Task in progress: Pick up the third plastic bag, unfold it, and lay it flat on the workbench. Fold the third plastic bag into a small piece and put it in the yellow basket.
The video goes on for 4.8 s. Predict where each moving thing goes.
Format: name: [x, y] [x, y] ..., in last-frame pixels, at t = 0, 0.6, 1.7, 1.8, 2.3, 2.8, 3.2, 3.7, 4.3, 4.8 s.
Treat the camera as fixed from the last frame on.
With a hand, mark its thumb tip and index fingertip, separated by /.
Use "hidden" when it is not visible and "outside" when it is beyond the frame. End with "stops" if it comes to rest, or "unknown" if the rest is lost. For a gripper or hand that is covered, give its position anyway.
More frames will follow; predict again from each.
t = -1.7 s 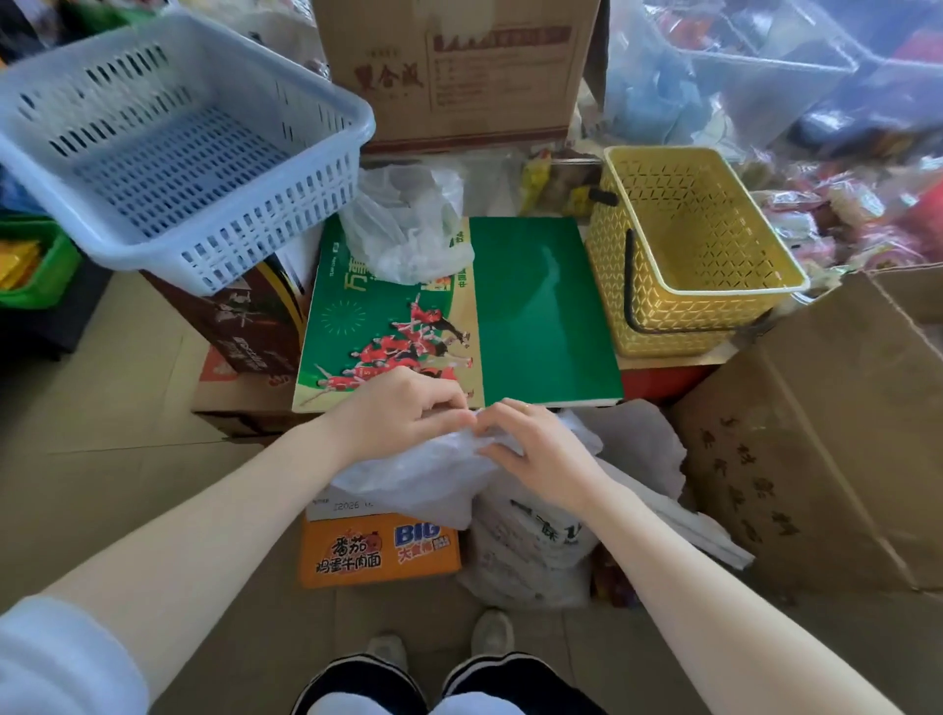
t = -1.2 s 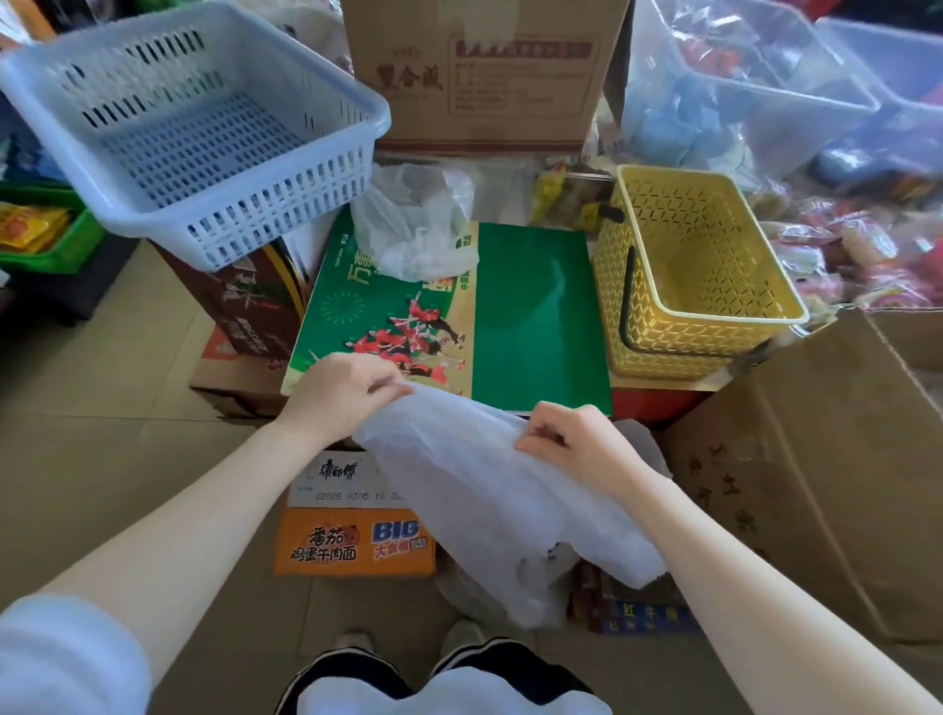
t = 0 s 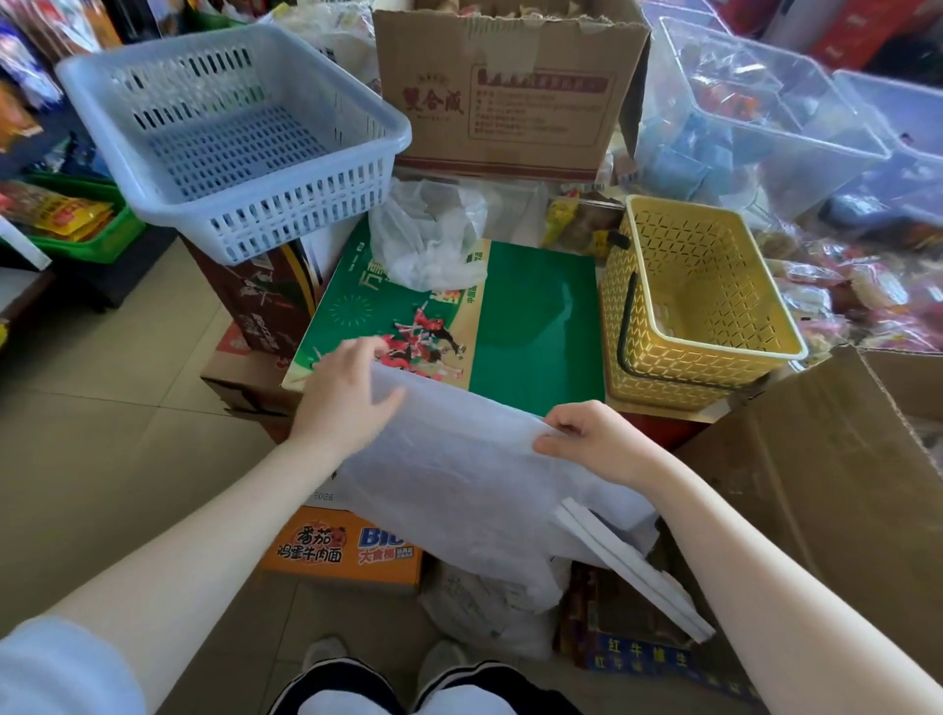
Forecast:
translucent white plastic bag: [464, 479] [459, 513] [470, 428] [468, 383] [412, 360] [404, 341] [407, 343] [413, 346] [429, 357] [428, 361]
left hand: [404, 379]/[387, 354] [457, 447]/[422, 443] [385, 326]/[386, 346] [371, 291]/[375, 305] [344, 288]/[339, 288] [377, 357]/[387, 330] [397, 405]/[403, 388] [353, 403]/[366, 385] [363, 421]/[382, 405] [328, 388]/[328, 405]
right hand: [532, 442]/[561, 450] [557, 482]/[576, 476] [551, 347]/[555, 360] [535, 292]/[535, 303] [416, 361]/[433, 342] [386, 398]/[409, 375] [439, 414]/[439, 410] [550, 426]/[543, 418] [501, 450]/[505, 408] [459, 450]/[448, 423]

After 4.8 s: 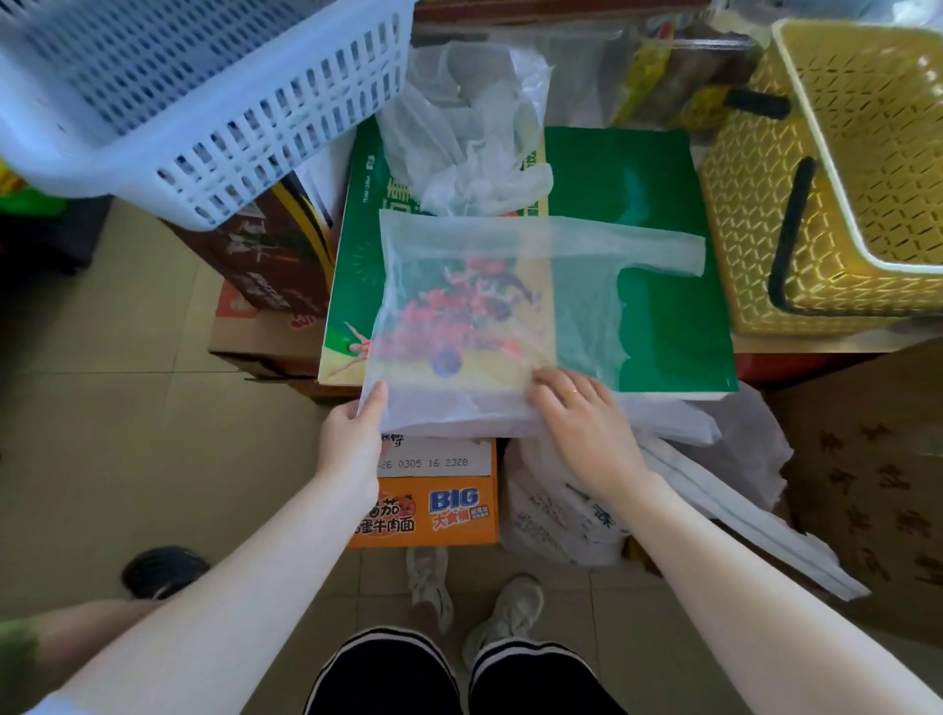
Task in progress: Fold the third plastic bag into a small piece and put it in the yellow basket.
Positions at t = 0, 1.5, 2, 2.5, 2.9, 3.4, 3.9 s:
translucent white plastic bag: [501, 324] [502, 305] [490, 316] [495, 321] [483, 322] [491, 320] [512, 351]
left hand: [381, 381]/[384, 399] [522, 318]/[509, 318] [532, 388]/[518, 371] [496, 398]/[528, 380] [442, 436]/[458, 397] [377, 394]/[416, 366] [390, 350]/[395, 321]
right hand: [555, 431]/[538, 401] [717, 364]/[666, 340] [720, 356]/[723, 338] [607, 423]/[595, 359] [593, 421]/[593, 370] [495, 470]/[495, 375] [560, 367]/[544, 361]

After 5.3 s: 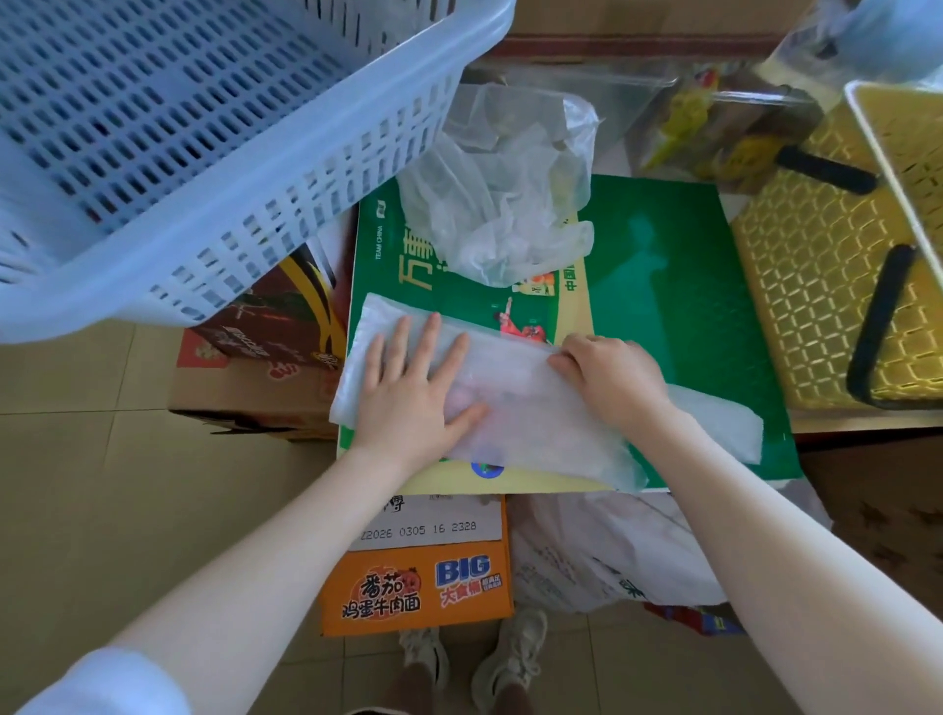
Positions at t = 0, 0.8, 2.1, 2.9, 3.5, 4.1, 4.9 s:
translucent white plastic bag: [516, 401] [519, 394] [525, 387] [661, 428] [608, 423] [574, 392] [576, 391]
left hand: [489, 401]/[462, 330] [499, 437]/[461, 311] [605, 481]/[576, 369] [671, 505]/[691, 466] [576, 451]/[600, 447] [524, 417]/[527, 383] [557, 434]/[525, 387]
right hand: [553, 345]/[571, 353] [607, 343]/[606, 330] [680, 435]/[676, 383] [847, 464]/[785, 449] [652, 440]/[623, 412] [636, 355]/[631, 383] [628, 333]/[641, 359]

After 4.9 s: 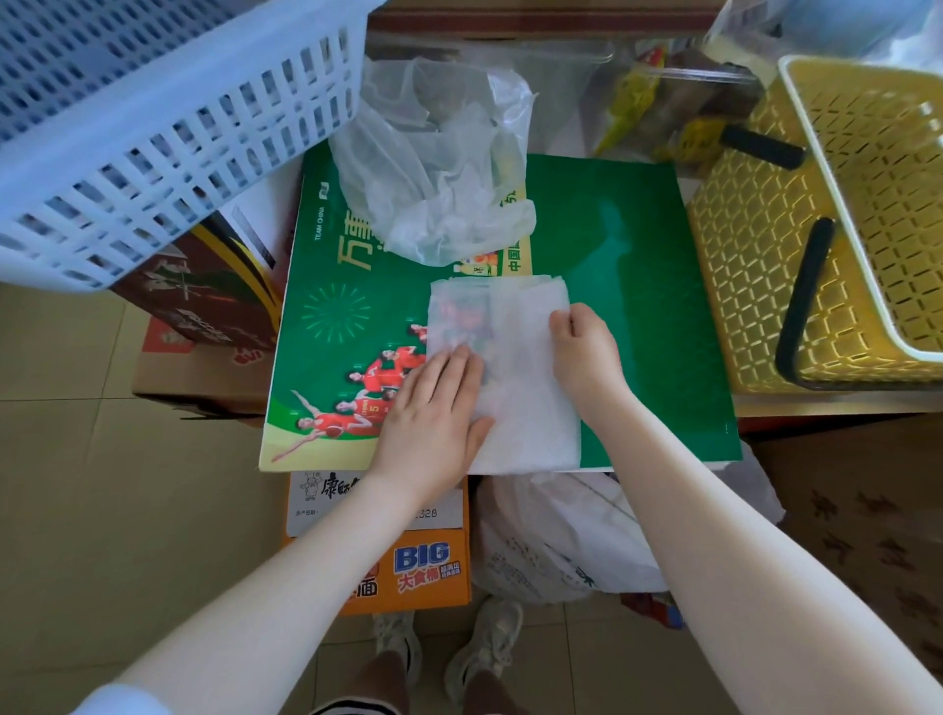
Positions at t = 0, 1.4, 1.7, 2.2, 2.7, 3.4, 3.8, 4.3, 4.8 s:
translucent white plastic bag: [508, 372] [493, 365] [489, 369] [484, 369] [487, 375] [501, 367] [501, 366] [503, 401] [488, 393]
left hand: [485, 414]/[461, 369] [513, 456]/[457, 335] [511, 458]/[457, 329] [465, 334]/[433, 276] [461, 442]/[461, 396] [461, 470]/[455, 411] [478, 476]/[457, 413] [452, 423]/[424, 444] [435, 409]/[429, 353]
right hand: [562, 313]/[570, 339] [501, 399]/[528, 354] [507, 350]/[536, 300] [506, 350]/[541, 301] [502, 343]/[514, 284] [531, 475]/[527, 395] [559, 446]/[536, 409] [562, 392]/[569, 406] [551, 349]/[558, 373]

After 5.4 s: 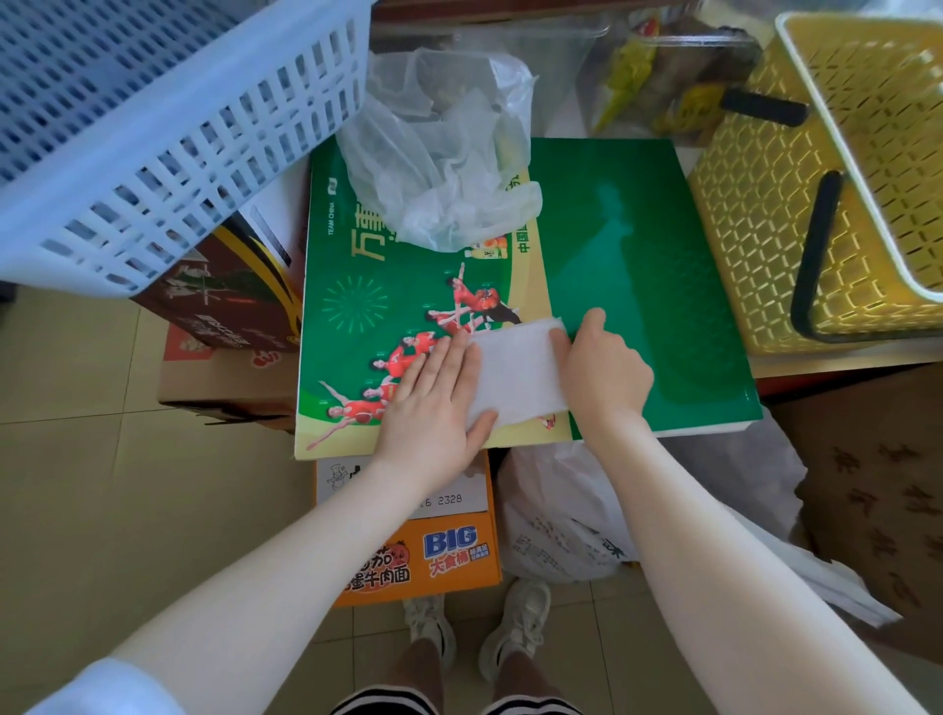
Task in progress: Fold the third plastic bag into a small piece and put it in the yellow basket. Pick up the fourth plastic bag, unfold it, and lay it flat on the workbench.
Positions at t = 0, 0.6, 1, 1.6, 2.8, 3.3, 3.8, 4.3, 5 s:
translucent white plastic bag: [516, 372] [495, 373] [501, 373] [512, 361] [896, 257] stops
crumpled translucent white plastic bag: [442, 147] [442, 147] [442, 147] [442, 147] [442, 147] [438, 151] [499, 200] [517, 350] [668, 505]
left hand: [492, 405]/[467, 348] [493, 406]/[467, 329] [497, 427]/[477, 327] [456, 419]/[468, 373] [656, 285]/[653, 265] [454, 245]/[424, 180] [532, 209]/[528, 155] [496, 291]/[473, 297] [825, 422]/[805, 415]
right hand: [574, 326]/[595, 331] [520, 379]/[530, 336] [545, 400]/[541, 355] [578, 369]/[558, 355] [899, 128]/[879, 121] [618, 208]/[600, 221] [512, 239]/[541, 149] [639, 181]/[668, 263] [766, 378]/[743, 300]

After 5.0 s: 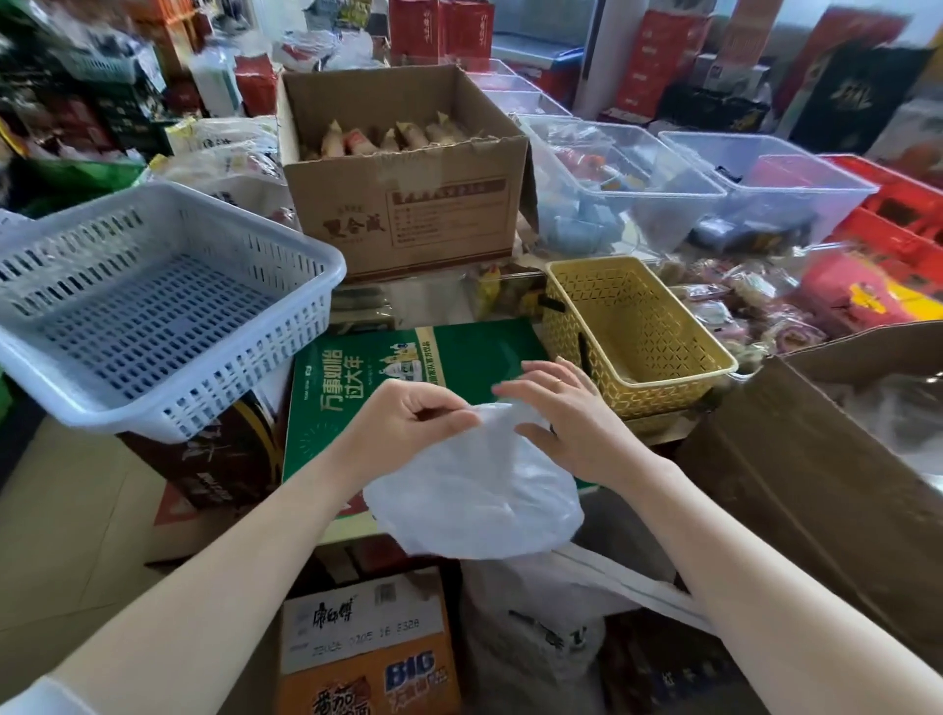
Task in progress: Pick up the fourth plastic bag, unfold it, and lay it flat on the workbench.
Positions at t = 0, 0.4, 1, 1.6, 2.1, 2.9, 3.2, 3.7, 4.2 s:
crumpled translucent white plastic bag: [474, 489] [535, 454] [559, 501] [601, 527] [581, 517] [583, 585] [566, 601] [605, 554] [552, 568]
left hand: [479, 417]/[483, 419] [513, 454]/[479, 378] [525, 443]/[501, 470] [594, 523]/[537, 464] [529, 478]/[520, 484] [534, 444]/[537, 458] [437, 468]/[443, 469] [615, 474]/[598, 467] [460, 412]/[477, 424]
right hand: [515, 425]/[494, 391] [573, 369]/[579, 412] [611, 428]/[614, 398] [599, 400]/[617, 436] [636, 379]/[619, 392] [567, 488]/[598, 487] [619, 514]/[649, 507] [584, 473]/[577, 427] [601, 509]/[610, 503]

